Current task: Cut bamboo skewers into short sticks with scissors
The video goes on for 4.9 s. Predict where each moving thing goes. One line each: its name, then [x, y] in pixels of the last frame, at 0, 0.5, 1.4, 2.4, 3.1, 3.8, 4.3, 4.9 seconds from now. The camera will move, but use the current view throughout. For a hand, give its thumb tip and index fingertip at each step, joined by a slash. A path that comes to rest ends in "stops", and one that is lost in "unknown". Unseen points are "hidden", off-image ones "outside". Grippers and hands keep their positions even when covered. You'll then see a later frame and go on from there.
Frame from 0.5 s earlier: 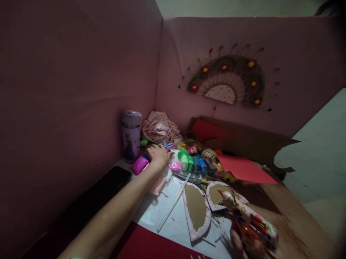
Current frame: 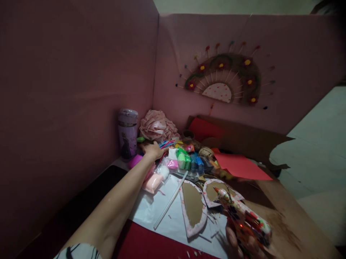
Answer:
translucent hot glue stick: [171, 200] [171, 200] [204, 207] [209, 250] [197, 251] [196, 254] outside outside
floral hot glue gun: hidden [247, 213] [265, 208] [244, 184] [243, 187] [239, 189] [244, 185] [250, 188]
cardboard semicircle with pink trim: [193, 206] [193, 206] [193, 206] [193, 206] [193, 206] [193, 206] [193, 206] [222, 251]
left hand: [169, 147]/[154, 145] [167, 147]/[153, 144] [222, 206]/[217, 208] [246, 234]/[239, 236] [239, 221]/[228, 221] [239, 221]/[227, 221] [207, 204]/[206, 196] [211, 237]/[205, 211]

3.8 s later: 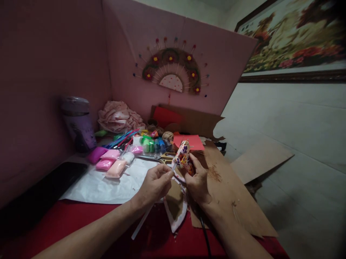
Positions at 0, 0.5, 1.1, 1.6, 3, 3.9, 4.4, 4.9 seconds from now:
translucent hot glue stick: [151, 206] [180, 202] [221, 204] [223, 211] [241, 206] [235, 207] [243, 203] [244, 199]
floral hot glue gun: [183, 155] [186, 151] [188, 152] [185, 153] [185, 163] [186, 164] [178, 169] [178, 167]
cardboard semicircle with pink trim: [175, 202] [175, 202] [175, 202] [164, 183] [156, 182] [151, 176] stops
left hand: [175, 171]/[171, 176] [163, 172]/[163, 167] [167, 195]/[164, 179] [166, 174]/[164, 162] [162, 162]/[164, 164] [161, 165]/[162, 165] stops
right hand: [180, 167]/[185, 153] [183, 163]/[185, 154] [185, 163]/[185, 158] [183, 165]/[182, 163] [173, 173]/[173, 173] [177, 173]/[175, 183] [172, 179]/[173, 191] [173, 176]/[175, 188]

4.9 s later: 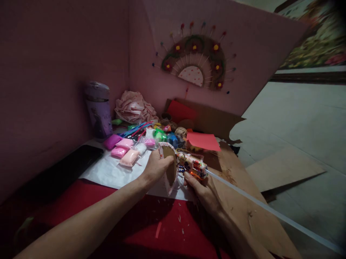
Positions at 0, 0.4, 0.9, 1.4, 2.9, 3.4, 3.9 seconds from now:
translucent hot glue stick: [270, 211] [272, 209] [273, 208] [273, 209] [278, 216] [206, 214] [198, 180]
floral hot glue gun: [192, 164] [193, 164] [194, 164] [193, 164] [224, 157] [197, 158] [219, 170]
cardboard semicircle with pink trim: [169, 167] [169, 167] [169, 166] [168, 165] [167, 163] [156, 149] [160, 154]
left hand: [173, 158]/[174, 158] [173, 159]/[174, 157] [173, 158]/[174, 157] [173, 157]/[173, 158] [169, 153]/[169, 152] [157, 141]/[155, 139] [161, 144]/[160, 142]
right hand: [186, 173]/[186, 185] [187, 172]/[187, 185] [187, 172]/[188, 185] [187, 172]/[189, 185] [211, 160]/[207, 162] [196, 165]/[198, 161] [217, 173]/[221, 168]

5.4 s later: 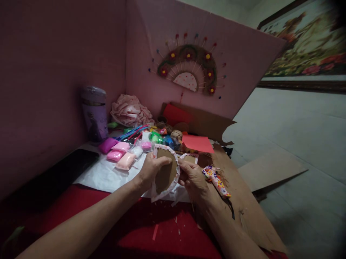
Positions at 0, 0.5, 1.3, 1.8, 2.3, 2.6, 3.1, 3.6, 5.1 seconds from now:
left hand: [171, 159]/[170, 159] [171, 161]/[168, 160] [170, 159]/[168, 160] [172, 162]/[169, 163] [171, 160]/[169, 160] [168, 157]/[167, 157] [166, 156]/[164, 158] [170, 159]/[169, 160] [176, 165]/[175, 164]

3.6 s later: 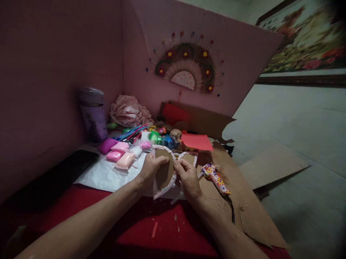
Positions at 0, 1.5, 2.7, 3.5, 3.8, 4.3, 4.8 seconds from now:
cardboard semicircle with pink trim: [164, 170] [167, 174] [181, 156] [183, 153] [182, 150] [180, 149] [175, 153]
left hand: [168, 157]/[167, 158] [174, 164]/[173, 162] [175, 156]/[176, 166] [180, 164]/[175, 169] [177, 161]/[171, 165] [176, 160]/[169, 165] [176, 158]/[175, 163]
right hand: [175, 160]/[176, 170] [181, 158]/[176, 166] [189, 154]/[189, 156] [195, 152]/[191, 156] [184, 156]/[183, 158] [189, 154]/[187, 163] [185, 155]/[185, 165]

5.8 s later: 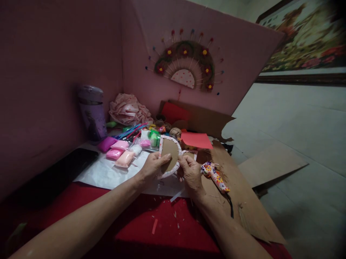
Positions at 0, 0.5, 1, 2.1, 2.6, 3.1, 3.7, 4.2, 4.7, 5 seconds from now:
cardboard semicircle with pink trim: [170, 155] [171, 157] [167, 153] [168, 154] [168, 154] [171, 154] [180, 150] [176, 152] [172, 150] [160, 143]
left hand: [175, 155]/[175, 158] [176, 158]/[175, 158] [173, 154]/[173, 156] [173, 154]/[173, 155] [173, 154]/[173, 155] [172, 151]/[172, 158] [170, 156]/[166, 152] [171, 150]/[171, 160] [168, 150]/[166, 157] [156, 143]/[156, 149]
right hand: [179, 156]/[181, 166] [179, 156]/[183, 167] [181, 155]/[178, 164] [179, 157]/[178, 164] [179, 157]/[178, 165] [178, 157]/[179, 165] [189, 152]/[184, 156] [183, 154]/[183, 163] [187, 152]/[179, 161] [196, 151]/[190, 159]

